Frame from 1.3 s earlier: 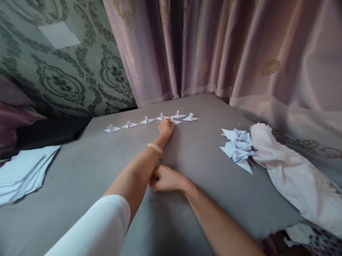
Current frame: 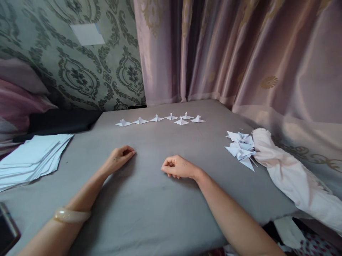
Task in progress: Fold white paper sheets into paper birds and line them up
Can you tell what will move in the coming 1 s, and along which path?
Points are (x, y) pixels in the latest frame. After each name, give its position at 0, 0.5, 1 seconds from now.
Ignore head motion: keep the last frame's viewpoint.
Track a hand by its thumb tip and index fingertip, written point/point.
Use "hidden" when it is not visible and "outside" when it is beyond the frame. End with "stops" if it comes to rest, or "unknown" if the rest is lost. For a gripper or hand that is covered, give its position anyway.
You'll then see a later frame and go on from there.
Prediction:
right hand: (163, 169)/(164, 172) (169, 152)/(169, 153) (180, 123)/(183, 123)

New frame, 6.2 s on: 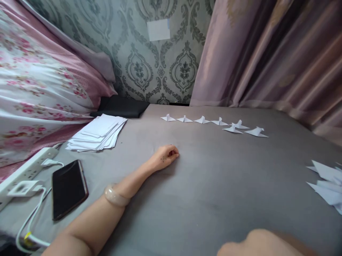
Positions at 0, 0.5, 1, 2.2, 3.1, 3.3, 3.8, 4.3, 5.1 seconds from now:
white square paper sheet: (100, 126) (100, 126) (100, 126) (102, 124) (166, 132) (193, 160) (194, 164) (195, 156) (193, 156)
left hand: (177, 155)/(178, 157) (178, 155)/(178, 157) (176, 153)/(177, 154) (109, 129)/(100, 125) (160, 132)/(161, 128) (189, 157)/(187, 154) (176, 160)/(185, 154) (187, 161)/(182, 165) (184, 159)/(180, 163)

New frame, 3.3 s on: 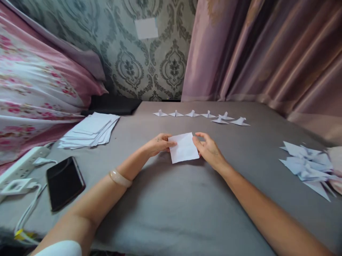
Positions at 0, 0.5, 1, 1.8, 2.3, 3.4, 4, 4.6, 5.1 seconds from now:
white square paper sheet: (184, 147) (185, 151) (186, 145) (184, 145) (185, 145) (187, 145) (187, 138) (189, 151) (191, 148)
left hand: (180, 145)/(179, 143) (168, 150)/(177, 144) (179, 150)/(175, 153) (176, 148)/(173, 153) (179, 154)/(187, 154) (184, 153)/(181, 149) (181, 138)/(182, 143) (179, 152)/(186, 151) (186, 150)/(185, 153)
right hand: (192, 140)/(194, 136) (200, 156)/(192, 150) (194, 148)/(195, 151) (195, 147)/(199, 151) (196, 147)/(191, 147) (205, 151)/(197, 153) (200, 141)/(202, 141) (194, 148)/(192, 148) (195, 154)/(197, 157)

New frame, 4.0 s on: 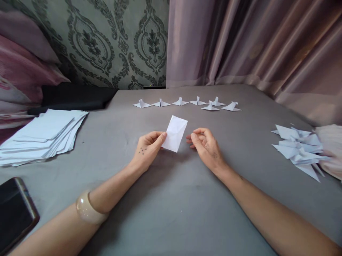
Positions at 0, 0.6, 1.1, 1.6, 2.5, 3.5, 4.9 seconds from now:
white square paper sheet: (175, 134) (179, 148) (181, 144) stops
left hand: (168, 134)/(170, 139) (167, 150)/(175, 148) (175, 147)/(174, 150) (175, 146)/(172, 150) (173, 151)/(176, 153) (171, 149)/(170, 150) (172, 145)/(169, 148)
right hand: (191, 135)/(194, 134) (185, 143)/(182, 143) (187, 151)/(188, 153) (184, 145)/(190, 152) (186, 148)/(183, 142) (183, 151)/(181, 152) (181, 148)/(186, 152)

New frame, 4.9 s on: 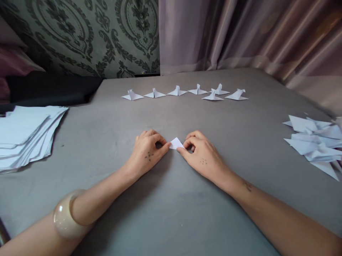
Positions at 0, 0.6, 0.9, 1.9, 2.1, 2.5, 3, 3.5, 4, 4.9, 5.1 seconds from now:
left hand: (169, 144)/(165, 148) (168, 144)/(164, 147) (168, 145)/(172, 145) (175, 141)/(177, 142) (178, 144)/(179, 142) (178, 147)/(178, 142) (177, 145)/(175, 148) (178, 147)/(173, 156) (174, 138)/(174, 154) (180, 150)/(175, 159) (179, 150)/(175, 159)
right hand: (180, 148)/(185, 152) (182, 147)/(186, 153) (182, 147)/(188, 149) (174, 149)/(175, 147) (177, 148)/(177, 147) (178, 150)/(176, 152) (179, 146)/(176, 149) (182, 144)/(181, 152) (182, 142)/(184, 153) (178, 149)/(182, 159) (179, 150)/(181, 158)

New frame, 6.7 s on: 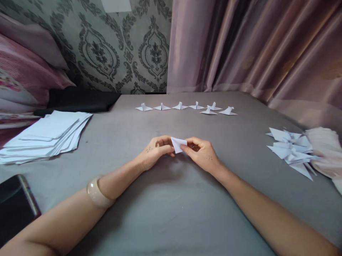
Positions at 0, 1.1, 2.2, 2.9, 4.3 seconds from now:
white square paper sheet: (178, 144) (175, 144) (176, 154) (183, 141) (170, 143)
left hand: (178, 149)/(183, 144) (180, 145)/(169, 147) (173, 135)/(171, 142) (181, 139)/(175, 135) (163, 139)/(164, 128)
right hand: (181, 146)/(180, 145) (181, 146)/(181, 138) (179, 150)/(174, 150) (182, 140)/(187, 147) (188, 147)/(178, 144)

